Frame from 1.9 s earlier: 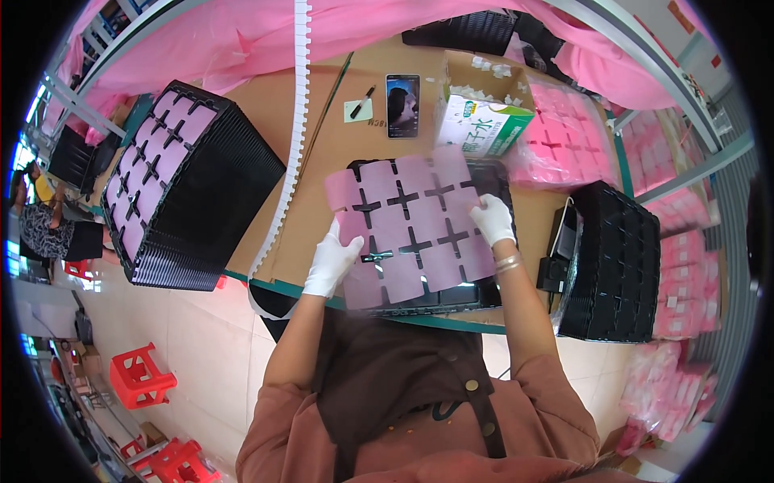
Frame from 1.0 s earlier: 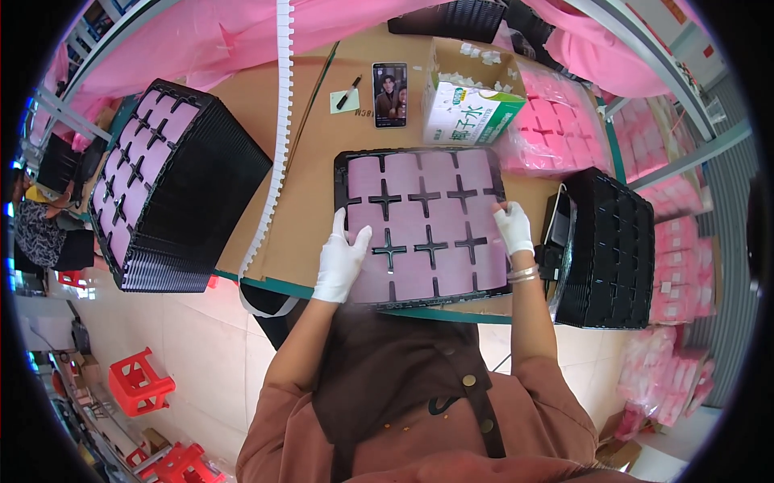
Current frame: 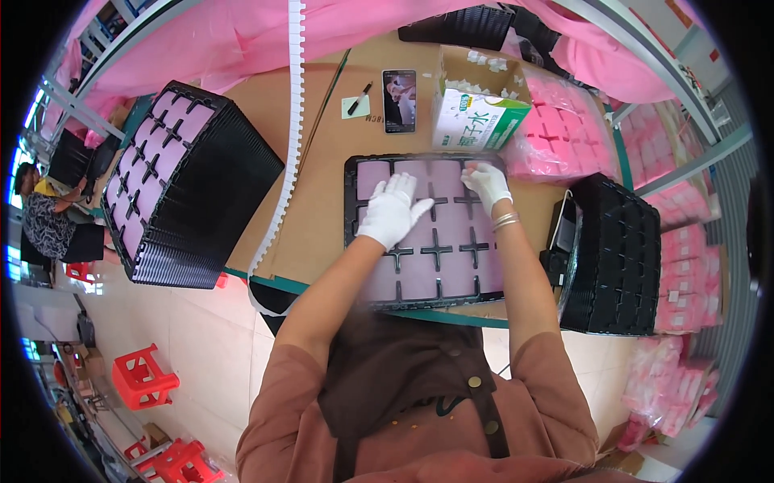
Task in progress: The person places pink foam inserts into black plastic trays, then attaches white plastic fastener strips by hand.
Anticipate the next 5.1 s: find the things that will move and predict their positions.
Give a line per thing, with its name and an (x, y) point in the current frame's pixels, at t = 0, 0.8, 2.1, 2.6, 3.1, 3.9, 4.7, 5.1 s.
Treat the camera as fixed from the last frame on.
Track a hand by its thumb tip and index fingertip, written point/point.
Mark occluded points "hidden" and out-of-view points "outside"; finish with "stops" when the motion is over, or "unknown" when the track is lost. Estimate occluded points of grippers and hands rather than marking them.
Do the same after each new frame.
pink foam insert: (435, 227) (432, 228) (132, 170) (151, 168) stops
black plastic tray: (428, 231) (428, 231) (142, 171) (156, 164) (157, 171) stops
long white notched fastener strip: (295, 135) (295, 135) (295, 135) (295, 135) (277, 129) (280, 142) (295, 140) (295, 132)
left hand: (428, 203)/(414, 180) (393, 280)/(395, 259) (109, 257)/(110, 248) (121, 242)/(128, 234) (263, 288)/(273, 294) (276, 273)/(284, 269) (305, 260)/(310, 265) (300, 259)/(308, 258)
right hand: (468, 172)/(466, 167) (487, 258)/(499, 244) (417, 268)/(413, 265) (346, 281)/(346, 279) (333, 295)/(333, 297) (310, 299)/(314, 293) (348, 238)/(350, 236) (444, 136)/(447, 138)

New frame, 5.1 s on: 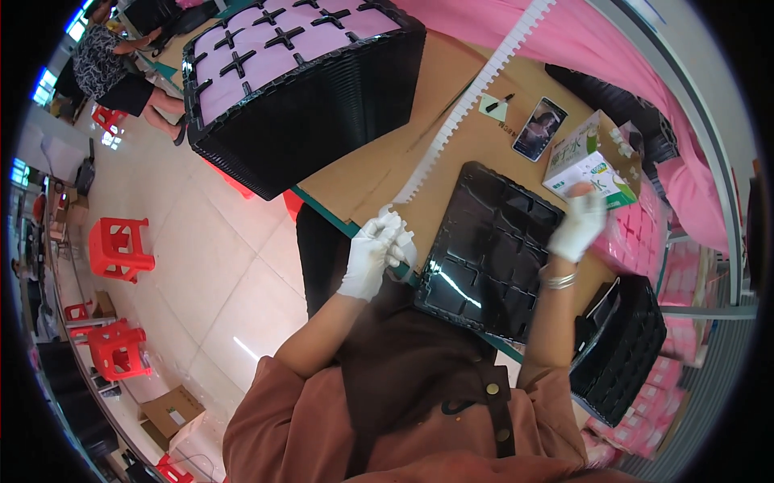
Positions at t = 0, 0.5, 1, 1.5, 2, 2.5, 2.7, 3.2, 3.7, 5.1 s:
long white notched fastener strip: (467, 103) (467, 108) (460, 114) (465, 107) (457, 111) (459, 123) (458, 122) (457, 122) (456, 131) (445, 139)
left hand: (395, 220)/(399, 223) (420, 230)/(421, 239) (403, 227)/(405, 235) (390, 231)/(389, 241) (415, 234)/(417, 239) (409, 230)/(413, 240) (410, 230)/(412, 239) (421, 238)/(420, 245) (429, 250)/(427, 257) (409, 246)/(407, 254)
right hand: (578, 187)/(578, 189) (455, 248)/(462, 244) (441, 266)/(456, 269) (487, 189)/(495, 179) (424, 248)/(424, 244) (449, 279)/(454, 278) (460, 277)/(463, 277) (613, 171)/(619, 166) (438, 267)/(447, 265) (461, 269)/(472, 254)

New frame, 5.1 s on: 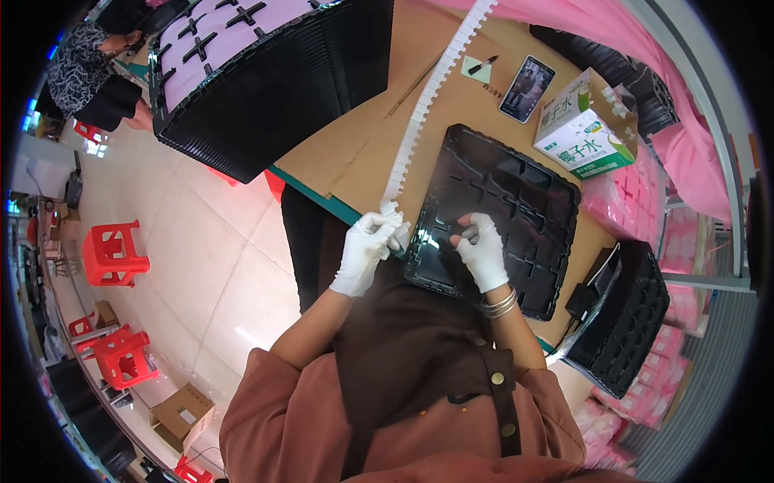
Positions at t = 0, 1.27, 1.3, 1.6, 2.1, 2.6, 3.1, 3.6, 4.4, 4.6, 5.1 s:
long white notched fastener strip: (426, 103) (445, 91) (447, 89) (449, 87) (447, 98) (443, 103) (444, 98) (438, 97) (428, 102) (422, 97) (438, 101)
left hand: (395, 218)/(394, 226) (424, 207)/(424, 216) (427, 207)/(426, 217) (434, 214)/(431, 222) (423, 217)/(421, 225) (442, 235)/(439, 241) (423, 219)/(415, 229) (431, 220)/(427, 227) (423, 209)/(422, 217) (418, 214)/(419, 222) (428, 233)/(428, 232)
right hand: (453, 238)/(463, 222) (629, 134)/(632, 134) (627, 128)/(632, 126) (451, 231)/(460, 226) (484, 246)/(497, 251) (454, 246)/(467, 250) (569, 201)/(572, 203) (546, 191)/(549, 188) (479, 261)/(486, 258) (537, 282)/(539, 281) (545, 277)/(550, 276)

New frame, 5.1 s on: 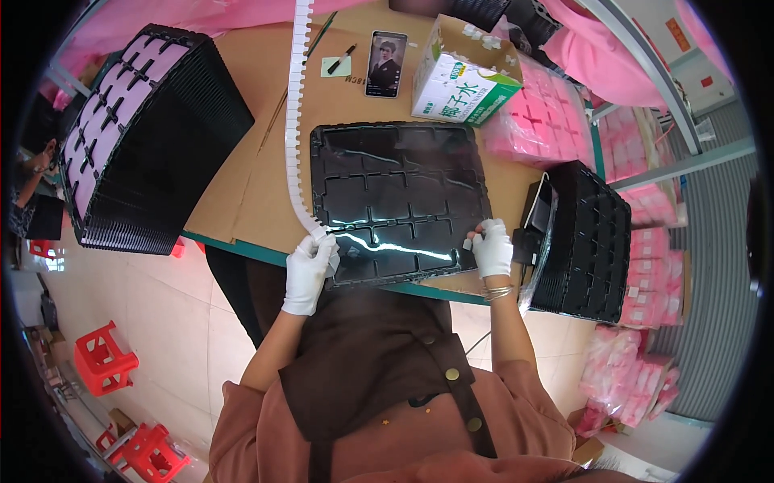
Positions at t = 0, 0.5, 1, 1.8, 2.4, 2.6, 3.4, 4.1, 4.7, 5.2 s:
pink foam insert: hidden hidden hidden hidden hidden hidden (542, 100) (468, 159) (355, 201) (388, 174)
long white notched fastener strip: (294, 115) (290, 118) (293, 118) (279, 124) (271, 110) (262, 104) (272, 91) stops
left hand: (330, 240)/(333, 239) (331, 241)/(332, 243) (330, 242)/(329, 242) (328, 243)/(328, 240) (337, 249)/(336, 245) (311, 249)/(312, 243) (216, 252)/(206, 246) (397, 176)/(437, 190) (295, 197)/(292, 191) (289, 188)/(286, 166)
right hand: (476, 236)/(481, 234) (480, 249)/(471, 240) (479, 243)/(475, 240) (475, 258)/(474, 260) (361, 141)/(354, 136) (448, 85)/(442, 83) (518, 132)/(521, 131) (440, 222)/(436, 216) (418, 163)/(429, 157) (499, 161)/(475, 134)

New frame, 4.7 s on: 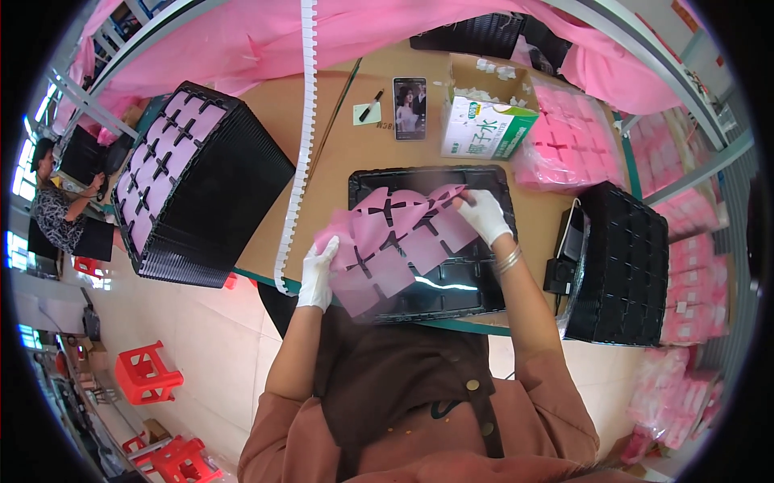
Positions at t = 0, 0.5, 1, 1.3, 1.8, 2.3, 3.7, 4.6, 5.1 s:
black plastic tray: (432, 244) (432, 244) (432, 244) (432, 244) (432, 244) (432, 244) (432, 244) (389, 235) (161, 174)
pink foam insert: (393, 242) (415, 220) (442, 245) (439, 239) (437, 240) (437, 240) (434, 243) (388, 234) (154, 173)
left hand: (337, 240)/(334, 234) (327, 236)/(325, 215) (381, 236)/(371, 222) (376, 239)/(353, 223) (369, 243)/(348, 224) (425, 238)/(410, 209) (380, 304)/(367, 246) (292, 298)/(271, 273) (131, 252)/(133, 248)
right hand: (450, 203)/(463, 195) (513, 199)/(494, 173) (503, 220)/(502, 221) (500, 228)/(509, 223) (506, 235)/(516, 224) (484, 196)/(481, 191) (504, 292)/(502, 239) (547, 271)/(531, 243) (435, 274)/(433, 266)

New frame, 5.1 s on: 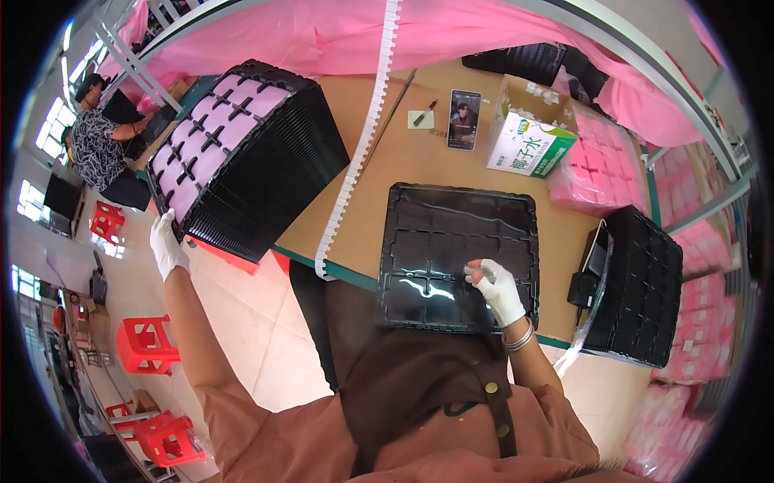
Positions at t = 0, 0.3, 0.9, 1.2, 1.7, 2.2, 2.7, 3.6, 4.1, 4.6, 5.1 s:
long white notched fastener strip: (366, 139) (366, 139) (358, 146) (395, 130) (355, 137) (366, 141) (367, 142) (370, 149) (356, 161) stops
left hand: (168, 211)/(170, 208) (171, 192)/(175, 189) (338, 264)/(327, 259) (329, 256)/(340, 247) (352, 277)/(346, 258) (361, 268)/(364, 271) (343, 261)/(346, 265) (370, 260)/(375, 265) (360, 258)/(365, 262) (370, 263)/(374, 267) (383, 260)/(387, 260)
right hand: (473, 273)/(470, 266) (474, 269)/(472, 263) (442, 270)/(441, 264) (377, 271)/(377, 266) (370, 273)/(371, 275) (375, 285)/(377, 283) (426, 207)/(424, 204) (384, 271)/(386, 270) (407, 287)/(411, 282) (385, 275)/(390, 271) (403, 288)/(404, 285)

